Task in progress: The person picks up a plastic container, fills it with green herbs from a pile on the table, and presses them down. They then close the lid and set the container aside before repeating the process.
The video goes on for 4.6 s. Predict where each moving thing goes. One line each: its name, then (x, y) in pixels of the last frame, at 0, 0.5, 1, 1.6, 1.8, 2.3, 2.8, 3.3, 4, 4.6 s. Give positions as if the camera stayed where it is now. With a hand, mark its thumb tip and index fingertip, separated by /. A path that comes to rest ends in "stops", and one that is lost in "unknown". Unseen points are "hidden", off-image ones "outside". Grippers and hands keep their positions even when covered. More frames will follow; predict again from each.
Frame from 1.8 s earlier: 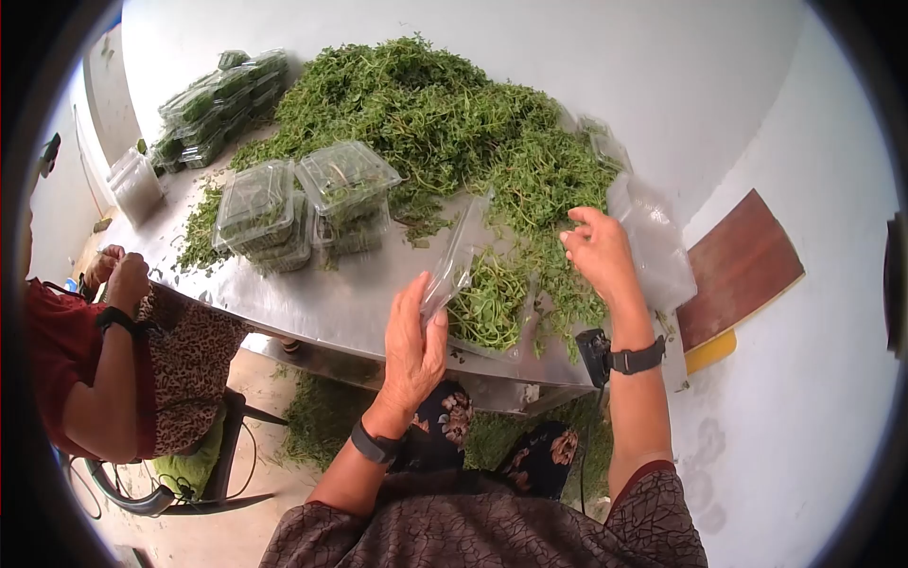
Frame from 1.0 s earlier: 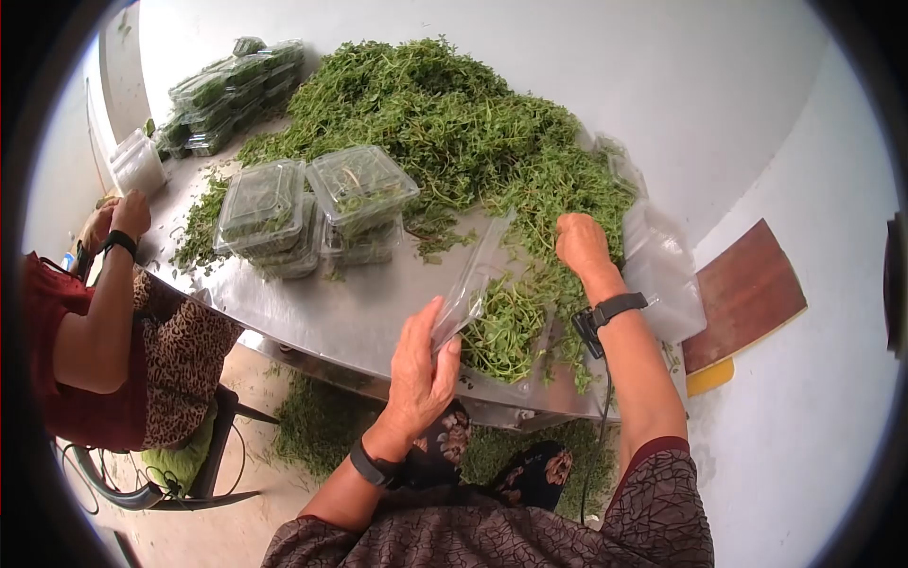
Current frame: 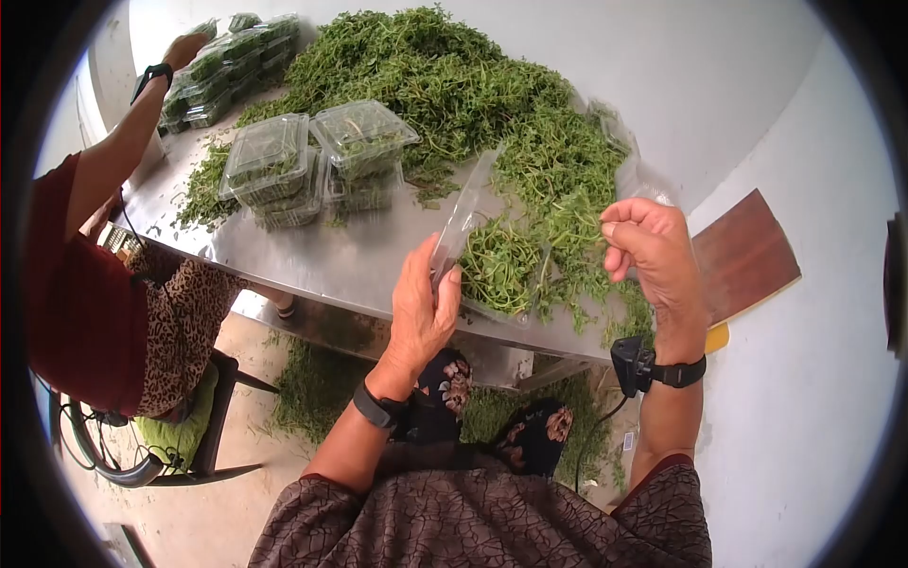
green herb sprig: (587, 231) (533, 276) (517, 264) hidden hidden hidden hidden hidden hidden hidden
right hand: (606, 224)/(598, 222) (547, 275)/(546, 256) (535, 270)/(531, 256) (574, 280)/(574, 258) (558, 300)/(564, 272) (553, 291)/(556, 270) (555, 297)/(561, 267) (528, 306)/(527, 286) (530, 296)/(531, 272) (552, 311)/(561, 278)

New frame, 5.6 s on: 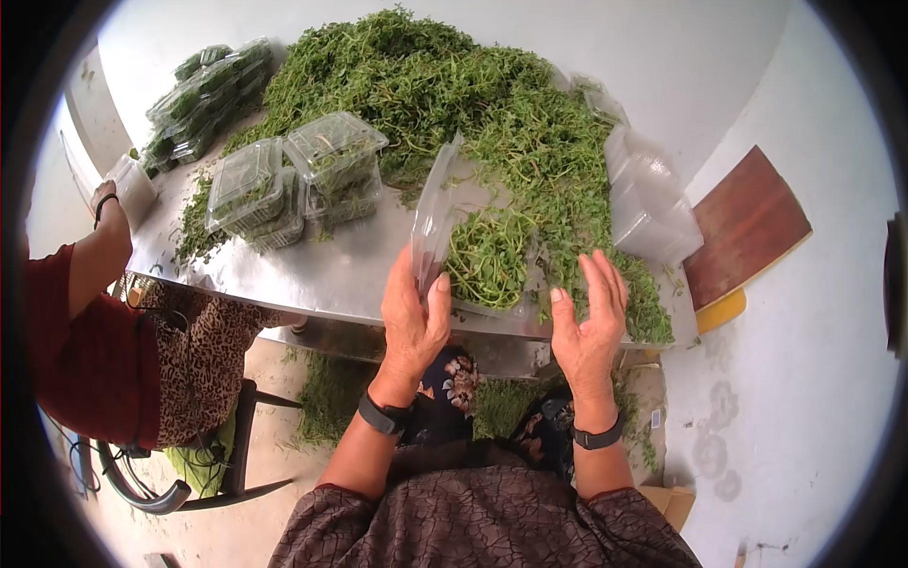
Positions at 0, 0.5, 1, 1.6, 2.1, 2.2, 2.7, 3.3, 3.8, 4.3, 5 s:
clear plastic clamshell container: (484, 256) (482, 256) (488, 259) (510, 259) (502, 263) (501, 262) (483, 283) (471, 393) (478, 439) (479, 450) (484, 455)
left hand: (438, 277)/(416, 240) (441, 277)/(416, 239) (455, 288)/(422, 236) (493, 320)/(475, 274) (457, 236)/(444, 203) (451, 221)/(442, 194) (453, 239)/(444, 228) (425, 365)/(417, 370) (438, 435)/(452, 396) (440, 429)/(443, 426) (444, 435)/(434, 420)
right hand: (558, 292)/(584, 258) (511, 301)/(537, 267) (529, 314)/(557, 281) (531, 302)/(548, 284) (550, 298)/(551, 284) (551, 301)/(552, 286) (545, 308)/(545, 290) (545, 391)/(540, 378) (548, 419)/(546, 412) (542, 428)/(539, 422) (548, 438)/(546, 427)

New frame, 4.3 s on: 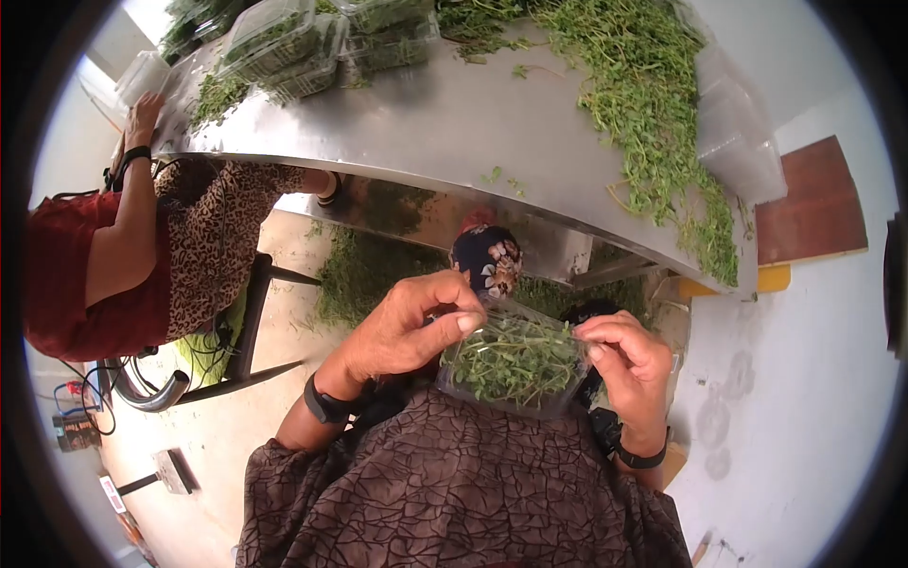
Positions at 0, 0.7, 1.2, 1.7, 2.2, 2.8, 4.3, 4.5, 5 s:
left hand: (474, 325)/(477, 321) (479, 333)/(468, 312) (477, 353)/(480, 331) (480, 357)/(475, 339) (473, 354)/(468, 343) (478, 354)/(472, 342) (461, 350)/(479, 338) stops
right hand: (592, 345)/(590, 338) (597, 360)/(598, 346) (594, 371)/(598, 353) (595, 377)/(600, 364) (595, 382)/(601, 372) (598, 386)/(603, 380) stops

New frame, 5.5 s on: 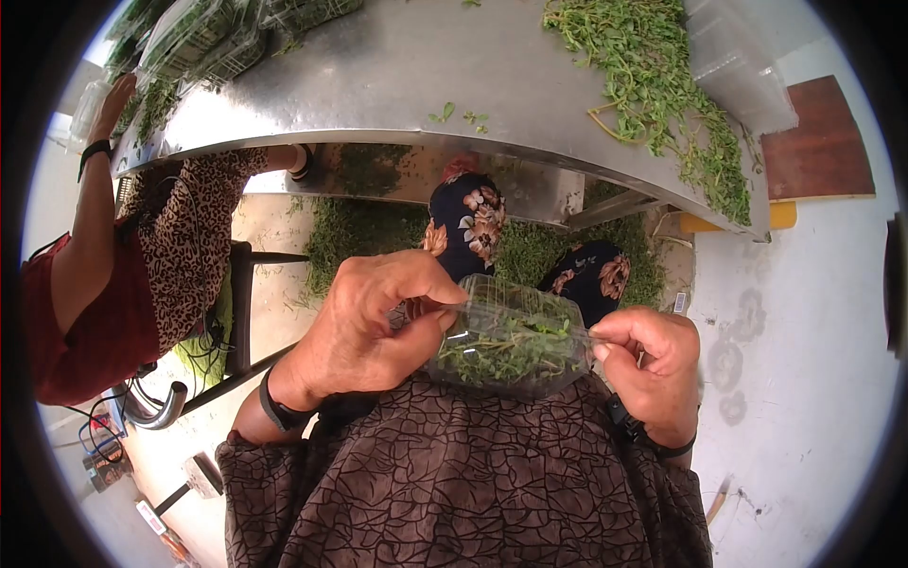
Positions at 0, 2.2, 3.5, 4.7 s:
left hand: (427, 313)/(450, 308) (434, 328)/(447, 306) (440, 336)/(422, 330) (439, 338)/(444, 318)
right hand: (600, 345)/(601, 337) (608, 360)/(609, 353) (619, 364)/(624, 356) (611, 349)/(615, 340)

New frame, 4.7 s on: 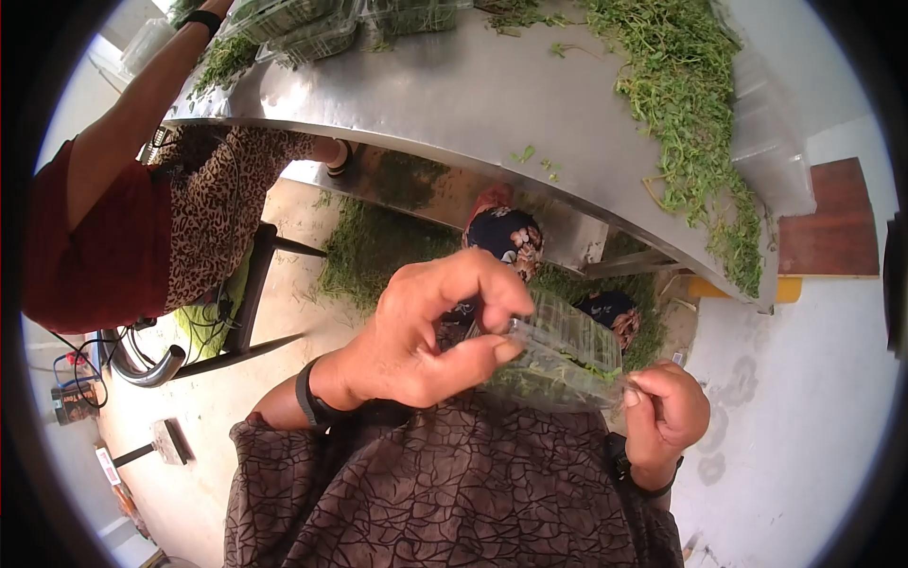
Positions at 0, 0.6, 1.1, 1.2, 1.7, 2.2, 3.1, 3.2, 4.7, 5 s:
clear plastic clamshell container: (556, 352) (591, 282) (631, 179) (644, 172) (640, 175) (637, 172) (631, 163) (630, 162) (605, 141) (611, 137)
left hand: (495, 355)/(509, 337) (534, 256)/(530, 230) (579, 172)/(570, 138) (593, 178)/(583, 147) (614, 195)/(605, 159) (603, 186)/(604, 153) (595, 176)/(597, 140) (602, 171)/(600, 131) (559, 98)/(545, 93) (547, 83)/(546, 73)
right hand: (629, 389)/(636, 380) (662, 333)/(672, 323) (701, 231)/(712, 193) (705, 219)/(724, 172) (666, 201)/(675, 150) (663, 190)/(673, 152) (654, 180)/(666, 148) (656, 176)/(664, 135) (626, 161)/(644, 75) (632, 158)/(666, 90)

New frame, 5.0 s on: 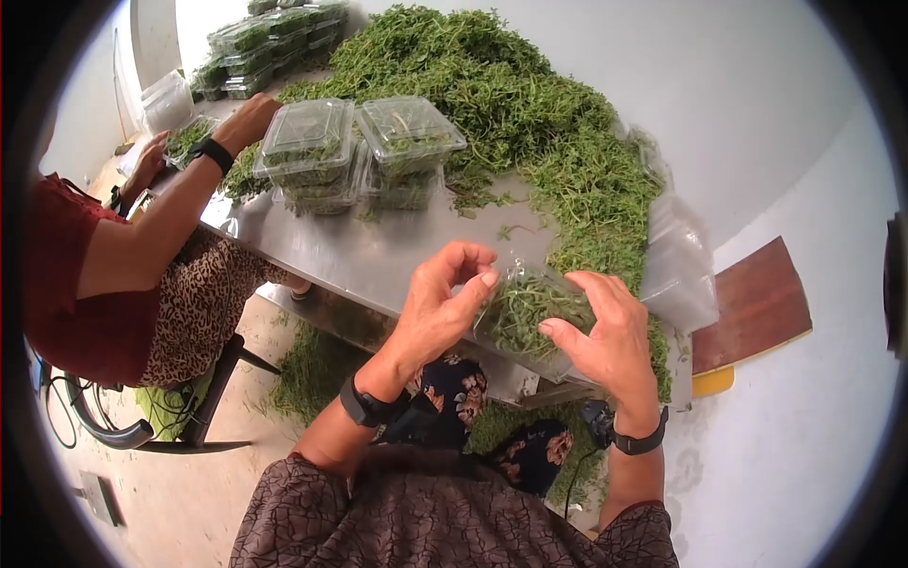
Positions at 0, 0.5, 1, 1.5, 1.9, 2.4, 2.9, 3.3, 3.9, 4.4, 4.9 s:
clear plastic clamshell container: (533, 315) (528, 299) (520, 286) (520, 284) (517, 279) stops
left hand: (493, 278)/(492, 267) (498, 297)/(470, 246) (479, 293)/(466, 242) (490, 309)/(479, 251) (460, 291)/(459, 249) (463, 290)/(466, 252) unknown
right hand: (547, 328)/(575, 275) (563, 285)/(572, 279) (575, 316)/(568, 300) (557, 334)/(557, 307) (549, 339)/(551, 305) (544, 340)/(553, 306) stops

